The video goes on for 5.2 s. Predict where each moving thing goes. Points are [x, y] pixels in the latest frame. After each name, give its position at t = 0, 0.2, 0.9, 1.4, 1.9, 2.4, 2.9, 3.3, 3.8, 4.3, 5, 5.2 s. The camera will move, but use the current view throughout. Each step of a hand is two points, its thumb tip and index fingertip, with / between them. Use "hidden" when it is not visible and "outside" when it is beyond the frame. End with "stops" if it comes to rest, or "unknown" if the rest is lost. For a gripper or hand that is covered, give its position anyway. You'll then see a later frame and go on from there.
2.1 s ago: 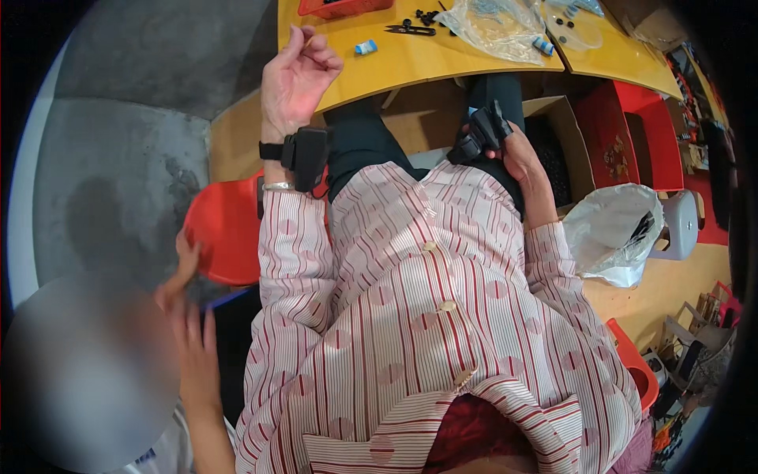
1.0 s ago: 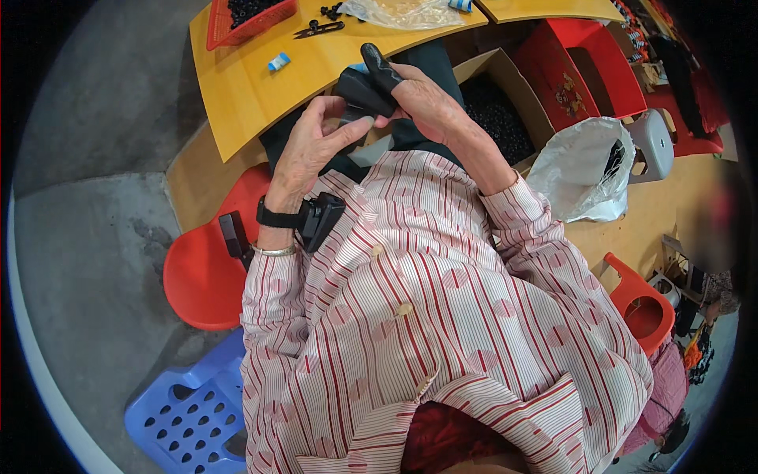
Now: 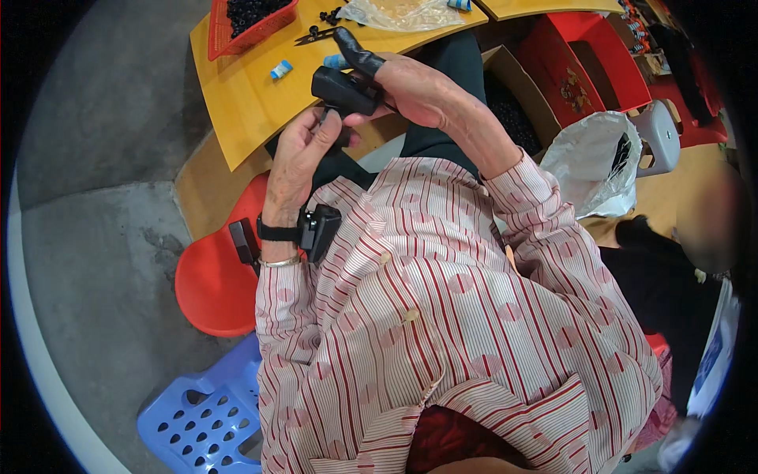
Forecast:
black wrist camera with strap: [343, 90] [331, 114] [303, 105] [344, 125] [344, 122] [341, 138] [317, 143] [330, 155] [346, 158] [351, 162] [351, 150] [350, 145]
left hand: [337, 118]/[347, 114] [332, 114]/[350, 118] [275, 113]/[328, 111] [324, 129]/[364, 136] [317, 127]/[346, 118] [305, 122]/[345, 120] [302, 139]/[320, 114] [321, 158]/[323, 119] [348, 176]/[341, 123] [354, 176]/[345, 131] [360, 157]/[340, 127] [348, 146]/[339, 122]
right hand: [347, 52]/[339, 87] [327, 70]/[325, 103] [381, 161]/[355, 133] [357, 142]/[329, 92] [366, 163]/[338, 72] [372, 174]/[327, 86] [442, 196]/[398, 194] [402, 129]/[375, 118] [396, 140]/[363, 132] [375, 149]/[364, 138] [387, 126]/[365, 118] [369, 134]/[345, 129]

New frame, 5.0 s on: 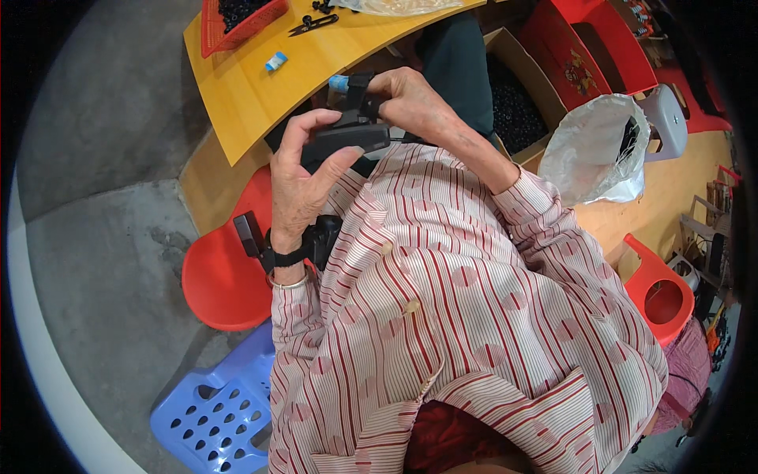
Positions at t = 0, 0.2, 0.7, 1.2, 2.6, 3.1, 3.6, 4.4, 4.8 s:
black wrist camera with strap: [347, 140] [345, 135] [363, 144] [399, 151] [388, 143] [413, 183] [416, 253] stops
left hand: [354, 148]/[332, 118] [341, 138]/[332, 113] [363, 148]/[348, 122] [402, 164]/[384, 129] [383, 141]/[387, 135] [401, 190]/[388, 190] [383, 171]/[391, 177] [379, 196]/[379, 184] [371, 165]/[360, 165]
right hand: [384, 113]/[361, 106] [365, 123]/[341, 118] [337, 125]/[308, 86] [313, 64]/[303, 76] [299, 66]/[284, 73] [301, 142]/[284, 141] [297, 273]/[277, 266] [322, 297]/[309, 293] [330, 278]/[314, 282]

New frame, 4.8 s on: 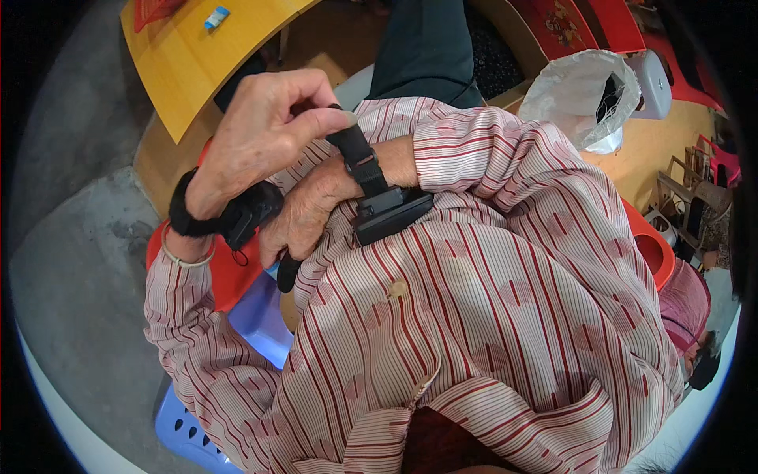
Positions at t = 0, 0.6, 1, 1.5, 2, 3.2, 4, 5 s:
black wrist camera with strap: [393, 216] [395, 224] [400, 233] [404, 236] [402, 224] [374, 101] [406, 45] [394, 42]
left hand: [338, 120]/[324, 121] [256, 37]/[242, 52] [352, 89]/[332, 105] [331, 110]/[309, 127] [358, 138]/[345, 139] [349, 86]/[368, 57] [308, 79]/[303, 54] [349, 74]/[357, 109]
right hand: [300, 253]/[283, 259] [308, 249]/[282, 255] [293, 247]/[286, 249] [292, 255]/[292, 251] [260, 277]/[241, 279] [251, 71]/[245, 71] [294, 13]/[274, 23] [258, 27]/[241, 40]

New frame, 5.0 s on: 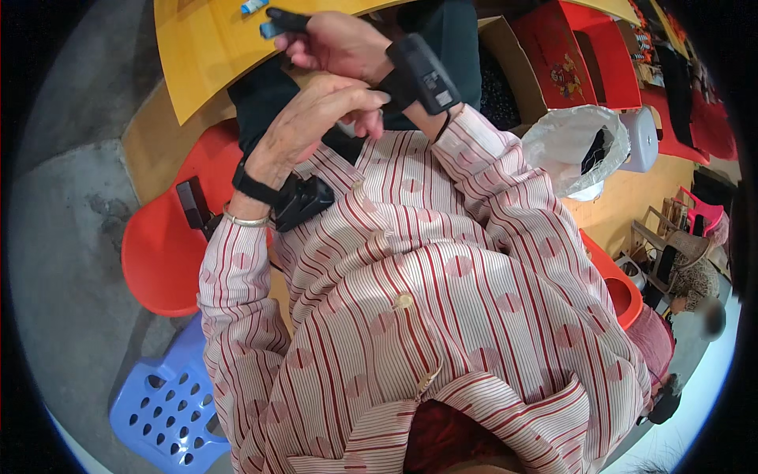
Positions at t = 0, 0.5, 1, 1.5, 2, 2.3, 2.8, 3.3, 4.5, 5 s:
black wrist camera with strap: [423, 73] [451, 73] [426, 101] [394, 175] [402, 171] [395, 173] [446, 141] [456, 148] [447, 169] [401, 105]
left hand: [378, 97]/[376, 131] [299, 20]/[320, 28] [171, 47]/[170, 43] [208, 29]/[211, 28] outside [212, 9]/[225, 7] [221, 28]/[225, 31] [244, 8]/[246, 9] outside [267, 6]/[263, 5]
right hand: [293, 26]/[272, 34] [359, 15]/[339, 17] [344, 76]/[326, 74] [273, 140]/[216, 115] [273, 155]/[228, 92] [274, 158]/[212, 125] [335, 64]/[313, 47] [358, 83]/[345, 80] [339, 107]/[329, 105] [301, 30]/outside

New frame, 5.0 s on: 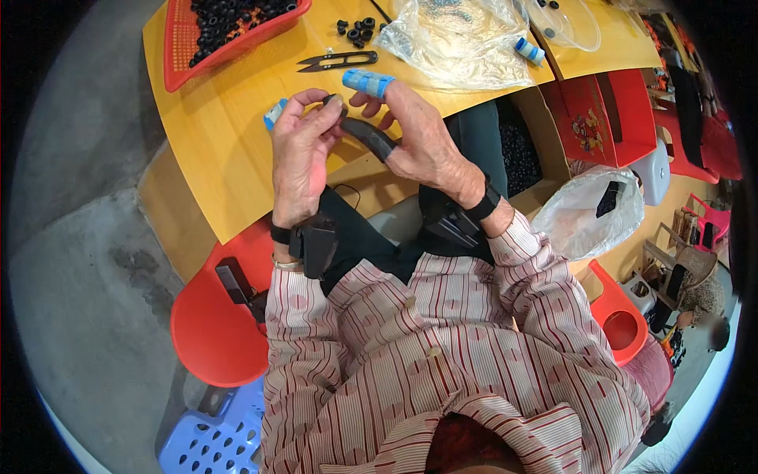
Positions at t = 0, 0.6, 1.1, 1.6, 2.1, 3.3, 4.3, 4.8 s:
black wrist camera with strap: [452, 228] [454, 229] [456, 224] [453, 199] [460, 195] [457, 145] [462, 184] [467, 190]
small black hollow cap: [330, 101] [331, 114] [350, 117] [341, 116] [332, 122] [307, 111] [305, 128] [311, 130]
left hand: [332, 104]/[323, 94] [341, 111]/[330, 104] [347, 112]/[339, 107] [350, 123]/[342, 104] [331, 125]/[337, 106] [325, 111]/[327, 96] [326, 116]/[335, 101] [331, 119]/[338, 104]
right hand: [367, 136]/[359, 94] [363, 147]/[356, 102] [371, 131]/[366, 98] [379, 105]/[378, 87] [388, 96]/[376, 81] [363, 51]/[332, 28] [363, 97]/[330, 84] [368, 122]/[337, 108]

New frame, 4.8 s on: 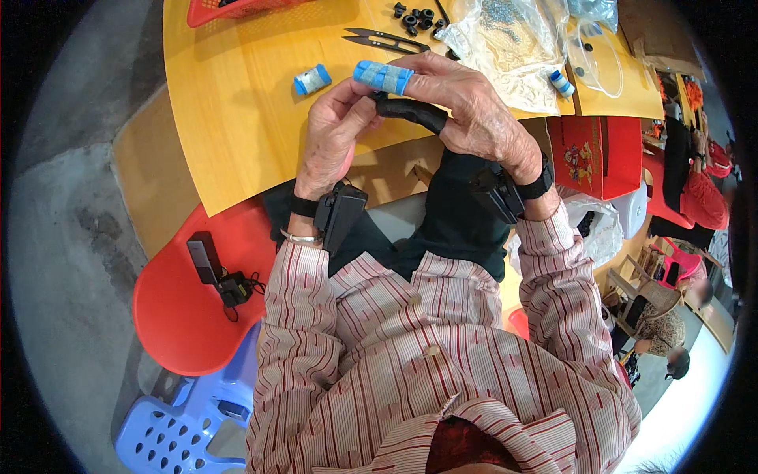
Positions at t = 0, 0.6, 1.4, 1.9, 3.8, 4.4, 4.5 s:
black wrist camera with strap: [497, 193] [492, 207] [472, 245] [504, 124] [481, 191] [479, 212] [478, 213]
small black hollow cap: [377, 98] [369, 86] [349, 76] [358, 86] [373, 86] stops
tiny black plug insert: [412, 69] [412, 69] [412, 69] [412, 69] [416, 71] [393, 107] [392, 107]
left hand: [372, 99]/[379, 87] [364, 91]/[375, 81] [353, 81]/[348, 66] [362, 91]/[357, 78] [375, 95]/[372, 77] stops
right hand: [414, 110]/[391, 87] [414, 95]/[415, 50] [407, 125]/[403, 84] outside [422, 82]/[426, 68] [402, 119]/[409, 97] [403, 119]/[410, 97]

